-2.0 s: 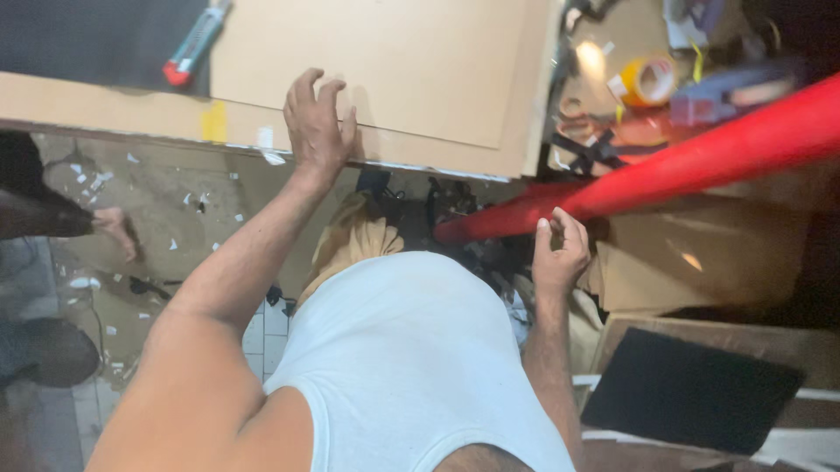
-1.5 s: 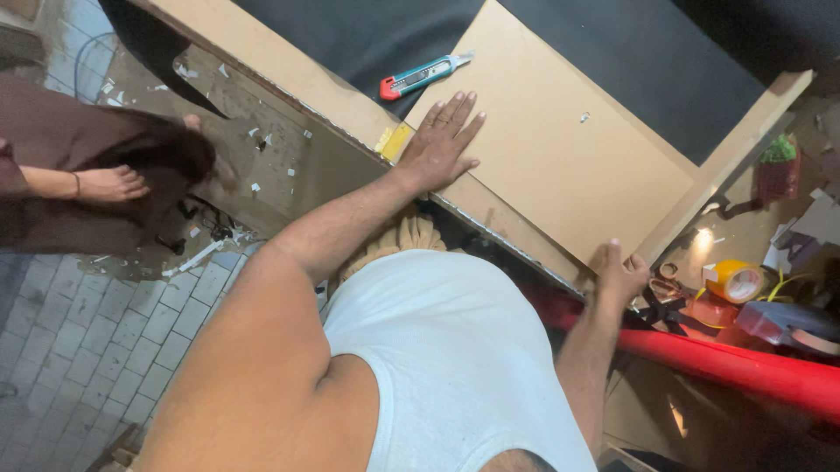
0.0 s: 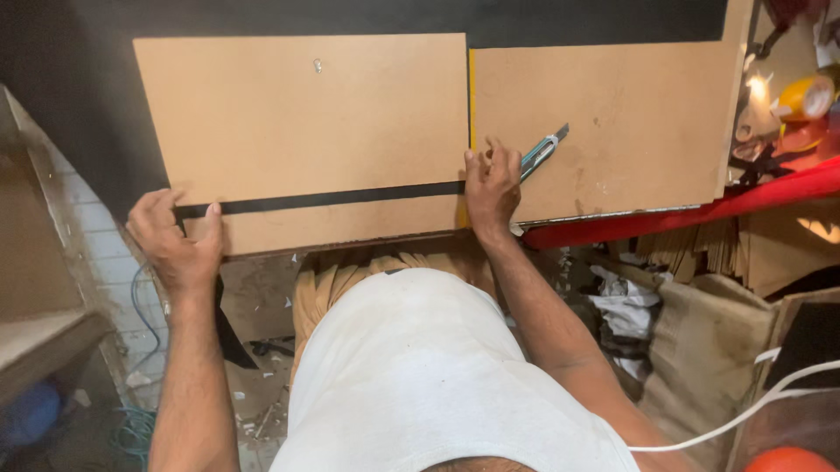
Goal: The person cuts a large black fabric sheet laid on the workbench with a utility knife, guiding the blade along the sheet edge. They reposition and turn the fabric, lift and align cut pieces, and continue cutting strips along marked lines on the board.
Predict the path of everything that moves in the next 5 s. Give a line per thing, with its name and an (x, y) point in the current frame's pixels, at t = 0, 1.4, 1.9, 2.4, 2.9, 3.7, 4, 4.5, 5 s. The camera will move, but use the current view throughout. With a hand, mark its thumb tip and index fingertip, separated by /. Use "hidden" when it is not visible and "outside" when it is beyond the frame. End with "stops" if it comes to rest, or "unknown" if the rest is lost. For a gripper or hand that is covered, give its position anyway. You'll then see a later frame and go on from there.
tan rectangular template board: (310, 115) (306, 121) (306, 124) (327, 132) (309, 131) stops
teal and red utility knife: (538, 155) (538, 155) (538, 155) (538, 155) (538, 155) (538, 155) (538, 155) (538, 155) (514, 139)
left hand: (217, 212)/(186, 201) (186, 227)/(162, 204) (191, 226)/(169, 206) (190, 225)/(166, 202) (191, 231)/(174, 210) (194, 232)/(174, 214) (191, 233)/(175, 217) (193, 231)/(174, 212) (220, 162)/(166, 149)
right hand: (472, 156)/(482, 145) (464, 197)/(470, 190) (465, 198)/(471, 191) (460, 198)/(464, 193) (464, 197)/(469, 191) (467, 199)/(471, 195) (467, 200)/(472, 194) (466, 198)/(472, 193) (530, 125)/(531, 124)

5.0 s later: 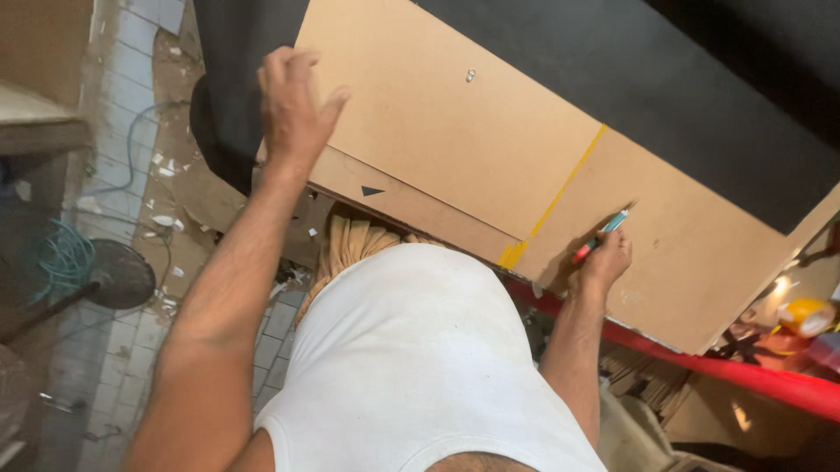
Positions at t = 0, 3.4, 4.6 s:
teal and red utility knife: (604, 233) hidden (652, 149)

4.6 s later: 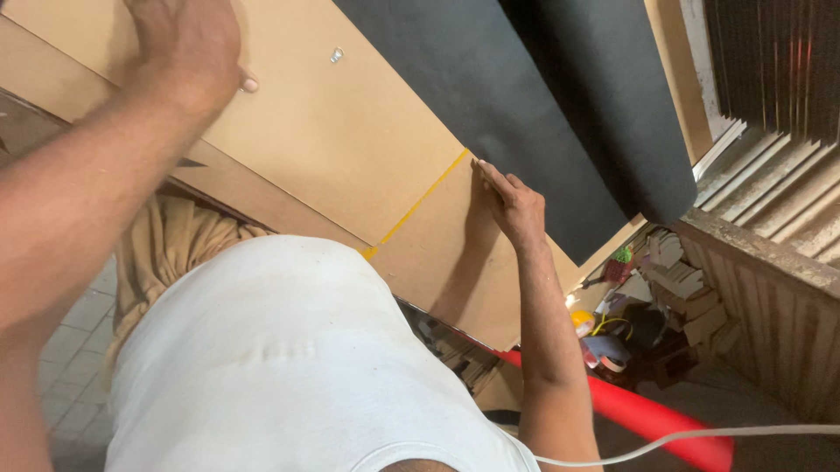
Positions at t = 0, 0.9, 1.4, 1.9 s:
teal and red utility knife: (491, 184) (95, 58) outside outside
right hand: (489, 184)/(484, 161) (79, 70)/(108, 44) outside outside

